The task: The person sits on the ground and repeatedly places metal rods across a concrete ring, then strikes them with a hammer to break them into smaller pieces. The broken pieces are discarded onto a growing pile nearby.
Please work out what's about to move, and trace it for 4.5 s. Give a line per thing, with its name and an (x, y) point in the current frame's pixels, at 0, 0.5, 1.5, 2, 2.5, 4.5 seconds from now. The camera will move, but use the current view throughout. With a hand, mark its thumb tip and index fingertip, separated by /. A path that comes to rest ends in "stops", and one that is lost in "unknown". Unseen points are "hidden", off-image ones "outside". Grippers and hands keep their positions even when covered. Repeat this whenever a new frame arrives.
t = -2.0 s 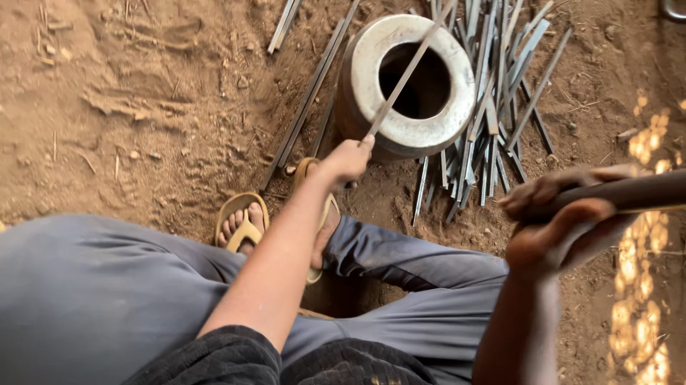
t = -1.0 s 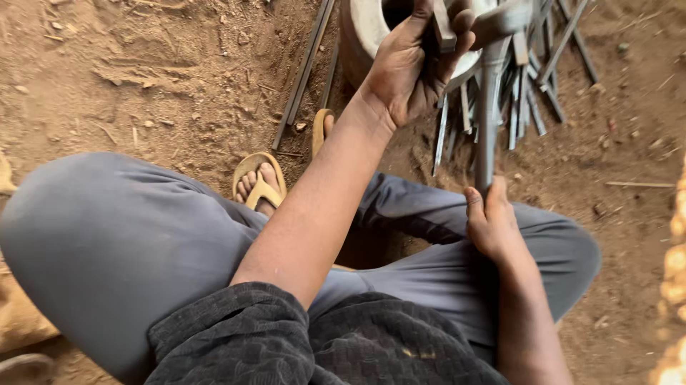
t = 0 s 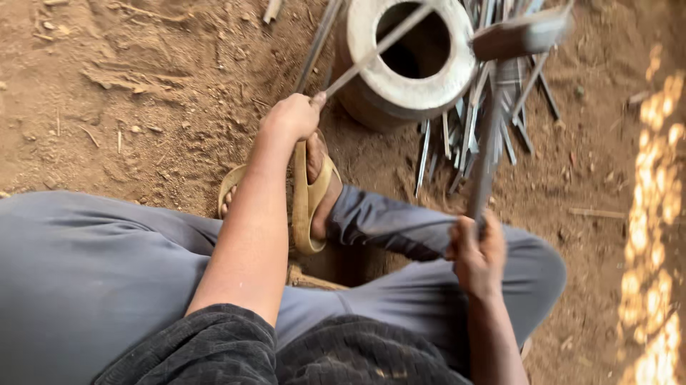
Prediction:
metal-handled hammer: (495, 123) (549, 56) (433, 124) (607, 154) (538, 80) (472, 124)
square steel rod: (370, 56) (370, 57) (397, 69) (400, 66) (405, 62) (399, 66)
left hand: (319, 94)/(307, 113) (306, 101)/(290, 117) (400, 95)/(400, 99) (373, 123)/(378, 146) (373, 125)/(372, 146) (382, 109)/(375, 119)
right hand: (464, 212)/(460, 215) (489, 112)/(483, 117) (425, 190)/(428, 198) (570, 152)/(560, 133) (475, 147)/(467, 149) (446, 202)/(447, 200)

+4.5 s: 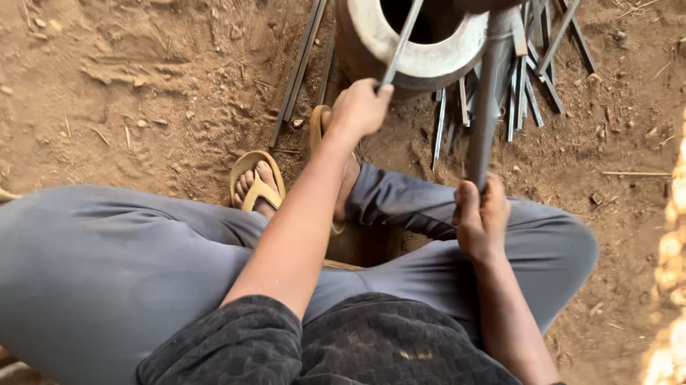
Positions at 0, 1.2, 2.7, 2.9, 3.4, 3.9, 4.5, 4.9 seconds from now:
metal-handled hammer: (490, 91) (486, 91) (475, 83) (457, 101) (449, 106) (661, 99) (561, 24) (483, 91)
square steel rod: (405, 34) (438, 40) (386, 26) (419, 47) (436, 46) (385, 45) outside (395, 1)
left hand: (390, 84)/(384, 96) (421, 20)/(448, 43) (368, 70)/(374, 86) (407, 29)/(434, 49) (418, 14)/(442, 31) (333, 98)/(323, 121) (310, 62)/(302, 95) (351, 84)/(340, 86)
right hand: (464, 180)/(466, 178) (465, 171)/(479, 175) (460, 171)/(472, 172) (447, 174)/(460, 174) (438, 172)/(442, 175) (575, 153)/(557, 131) (500, 127)/(503, 117) (467, 162)/(468, 167)

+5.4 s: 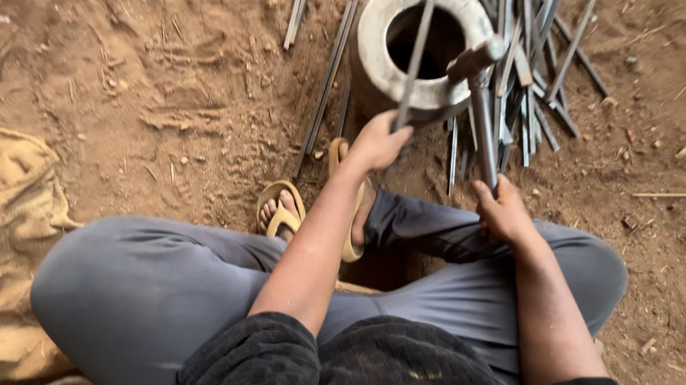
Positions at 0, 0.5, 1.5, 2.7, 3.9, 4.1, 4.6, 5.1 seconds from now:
metal-handled hammer: (482, 118) (481, 124) (481, 121) (495, 68) (469, 141) (490, 124) (601, 36) (652, 142)
square steel rod: (416, 59) (448, 68) (458, 61) (419, 65) (444, 91) (420, 90) (417, 62) (427, 58)
left hand: (410, 130)/(407, 127) (431, 54)/(456, 67) (435, 56)/(469, 55) (392, 124)/(398, 150) (439, 78)/(454, 87) (423, 143)/(404, 146) (409, 127)/(416, 154) (425, 123)/(408, 120)
right hand: (477, 183)/(483, 188) (472, 180)/(480, 185) (470, 174)/(475, 182) (478, 146)/(475, 154) (464, 194)/(467, 204) (473, 202)/(474, 206) (537, 92)/(520, 95) (534, 190)/(527, 181)

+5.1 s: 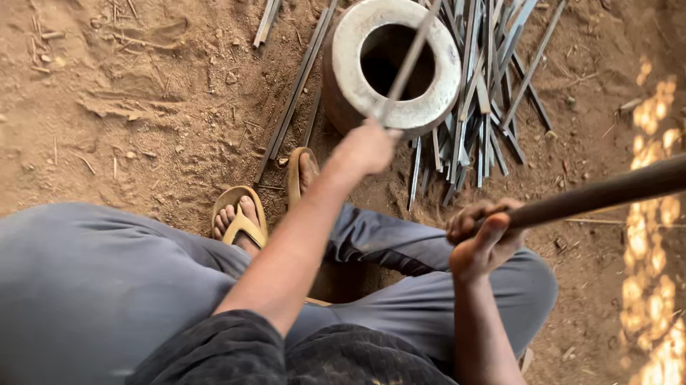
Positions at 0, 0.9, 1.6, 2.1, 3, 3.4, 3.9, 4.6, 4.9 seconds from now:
metal-handled hammer: (606, 192) (405, 131) (414, 138) (406, 140) (407, 141) (408, 137) (407, 126) (401, 159) (403, 148)
square steel rod: (300, 83) (300, 83) (301, 76) (342, 52) (378, 72) (383, 62) (394, 47) (371, 84) (371, 99)
left hand: (397, 132)/(380, 125) (262, 173)/(253, 165) (316, 104)/(316, 108) (352, 127)/(342, 118) (345, 185)/(349, 155) (340, 186)/(333, 170) (389, 119)/(385, 123) (387, 62)/(416, 63) (396, 122)/(399, 119)
right hand: (498, 221)/(490, 210) (378, 206)/(394, 203) (383, 209)/(400, 207) (380, 207)/(396, 205) (378, 204)/(394, 197) (380, 204)/(396, 204) (379, 203)/(393, 197) (377, 198)/(391, 194) (385, 191)/(390, 189)

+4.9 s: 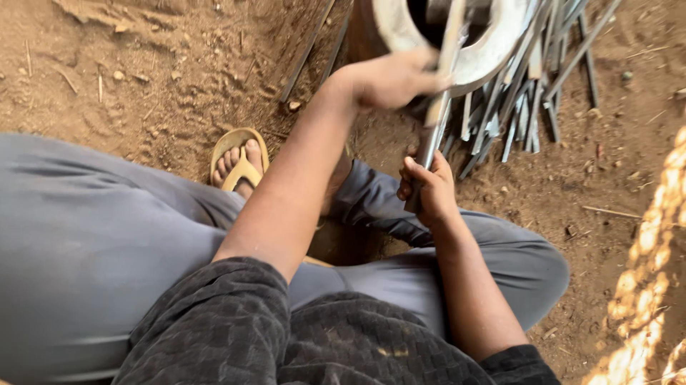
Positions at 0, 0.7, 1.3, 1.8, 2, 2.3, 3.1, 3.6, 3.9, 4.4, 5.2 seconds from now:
metal-handled hammer: (439, 112) outside (582, 49) (461, 96) (462, 81) (482, 86) (583, 21) (479, 90) (522, 95) outside outside
square steel rod: (450, 43) (434, 11) (419, 6) (489, 17) (451, 32) (425, 43) outside outside outside (416, 17) (409, 3)
left hand: (446, 80)/(446, 77) (406, 64)/(407, 96) (405, 65)/(400, 87) (474, 2)/(513, 11) (449, 88)/(441, 99) (413, 117)/(396, 119) (416, 78)/(416, 101) (383, 60)/(373, 55) (346, 47)/(337, 47) (334, 51)/(316, 70) (318, 54)/(308, 50)
right hand: (411, 157)/(414, 156) (624, 176)/(616, 141) (490, 156)/(493, 155) (430, 177)/(445, 176) (436, 167)/(441, 167) (449, 178)/(454, 171) (476, 126)/(485, 120) (439, 181)/(444, 183) (463, 183)/(468, 182) outside/(662, 131) outside

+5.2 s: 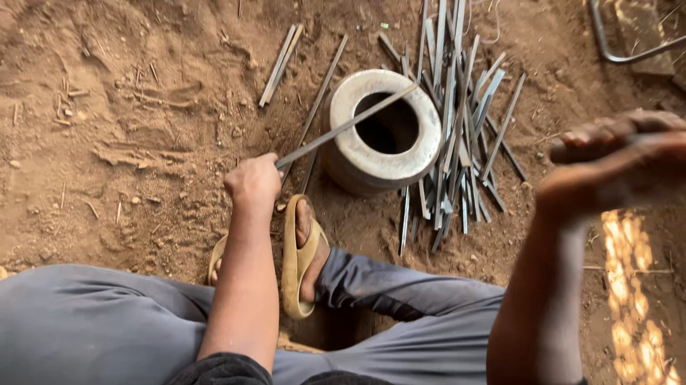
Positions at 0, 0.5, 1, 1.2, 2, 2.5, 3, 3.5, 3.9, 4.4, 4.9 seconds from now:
metal-handled hammer: (632, 142) (456, 160) (485, 154) (432, 179) (403, 188) (402, 185) (405, 202) (409, 210) (406, 199) (414, 181) (584, 145)
square steel rod: (341, 128) (349, 124) (328, 92) (332, 126) (359, 117) (376, 130) (416, 124) (427, 129) (427, 135) (395, 112) (374, 109)
left hand: (281, 172)/(273, 169) (290, 169)/(284, 169) (229, 105)/(230, 107) (297, 143)/(292, 156) (322, 161)/(309, 162) (358, 167)/(366, 174) (402, 156)/(428, 167) (413, 165)/(431, 187) (409, 161)/(431, 178) (390, 175)/(383, 169) (330, 150)/(321, 170)
right hand: (631, 125)/(609, 101) (435, 222)/(444, 224) (460, 231)/(459, 238) (428, 240)/(436, 242) (414, 246)/(420, 246) (410, 244)/(418, 243) (408, 245)/(417, 246) (405, 244)/(416, 240) (406, 245)/(411, 231) (403, 231)/(408, 231) (542, 158)/(523, 138)

